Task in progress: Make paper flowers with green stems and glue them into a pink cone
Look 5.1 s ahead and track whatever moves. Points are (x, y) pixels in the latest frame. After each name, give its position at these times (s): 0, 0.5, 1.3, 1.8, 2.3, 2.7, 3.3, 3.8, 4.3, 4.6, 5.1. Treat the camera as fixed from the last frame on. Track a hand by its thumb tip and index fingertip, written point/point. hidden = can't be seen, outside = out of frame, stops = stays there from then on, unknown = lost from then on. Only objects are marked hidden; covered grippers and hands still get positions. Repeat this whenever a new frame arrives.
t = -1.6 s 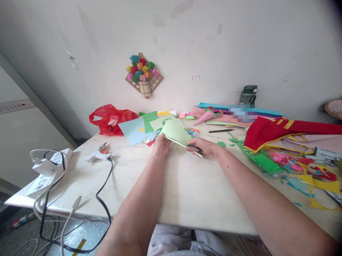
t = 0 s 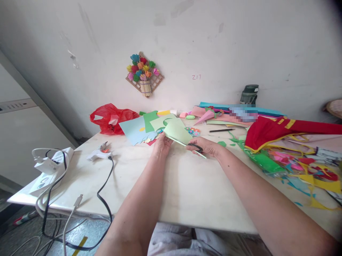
left hand: (165, 132)/(166, 131) (164, 133)/(165, 131) (166, 132)/(168, 130) (166, 132)/(168, 131) (165, 132)/(168, 130) (168, 133)/(169, 131) (169, 132)/(170, 131) (167, 132)/(168, 130) (168, 132)/(170, 130) (170, 134)/(171, 134) (172, 135)/(172, 136)

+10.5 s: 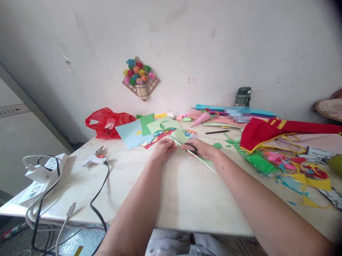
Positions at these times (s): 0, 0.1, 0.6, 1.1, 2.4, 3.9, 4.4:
light green paper sheet: (181, 137) (181, 137) (180, 138) (181, 139) (194, 150) (181, 146) (182, 146)
black-handled scissors: (187, 146) (187, 146) (187, 146) (188, 146) (200, 138) (213, 145) (213, 145)
thin light green paper strip: (192, 153) (192, 154) (192, 153) (194, 154) (183, 151) (162, 158) (162, 159)
left hand: (174, 141)/(173, 142) (174, 141)/(172, 143) (174, 141)/(172, 143) (175, 142)/(174, 143) (164, 138)/(165, 139) (168, 136)/(164, 135) (165, 132)/(166, 134)
right hand: (182, 148)/(186, 150) (182, 148)/(186, 150) (182, 149)/(185, 150) (182, 149)/(186, 151) (196, 141)/(202, 140) (192, 152)/(190, 150) (191, 146)/(189, 145)

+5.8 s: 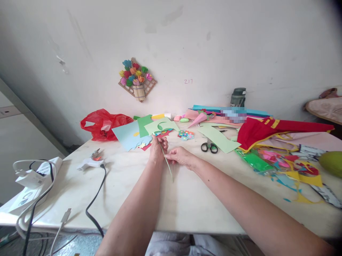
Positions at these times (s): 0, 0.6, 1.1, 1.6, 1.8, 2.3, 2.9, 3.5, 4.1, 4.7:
thin light green paper strip: (166, 159) (174, 145) (172, 146) (172, 144) (172, 143) (173, 145) (177, 151) (177, 149) (177, 150) (173, 151)
left hand: (152, 132)/(160, 141) (169, 135)/(170, 140) (172, 137)/(172, 140) (169, 136)/(171, 137) (170, 136)/(171, 137) (169, 136)/(170, 136) (174, 139)/(174, 139) (171, 138)/(173, 137) (172, 141)/(172, 138) (174, 142)/(175, 139)
right hand: (165, 156)/(168, 161) (176, 146)/(175, 148) (174, 146)/(175, 150) (172, 144)/(171, 148) (172, 145)/(171, 148) (173, 145)/(173, 148) (171, 146)/(173, 150) (174, 144)/(173, 147) (171, 145)/(174, 149) (176, 141)/(176, 145)

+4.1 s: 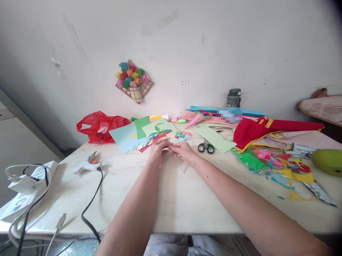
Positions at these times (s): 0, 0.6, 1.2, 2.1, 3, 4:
thin light green paper strip: (174, 151) (170, 152) (170, 155) (174, 142) (177, 150) (174, 155)
left hand: (169, 142)/(169, 139) (171, 143)/(172, 141) (177, 143)/(176, 144) (176, 143)/(173, 147) (180, 148)/(181, 149) (182, 147)/(178, 150)
right hand: (168, 147)/(171, 151) (173, 143)/(173, 147) (176, 141)/(178, 143) (186, 134)/(187, 141) (184, 133)/(183, 138) (180, 134)/(180, 139)

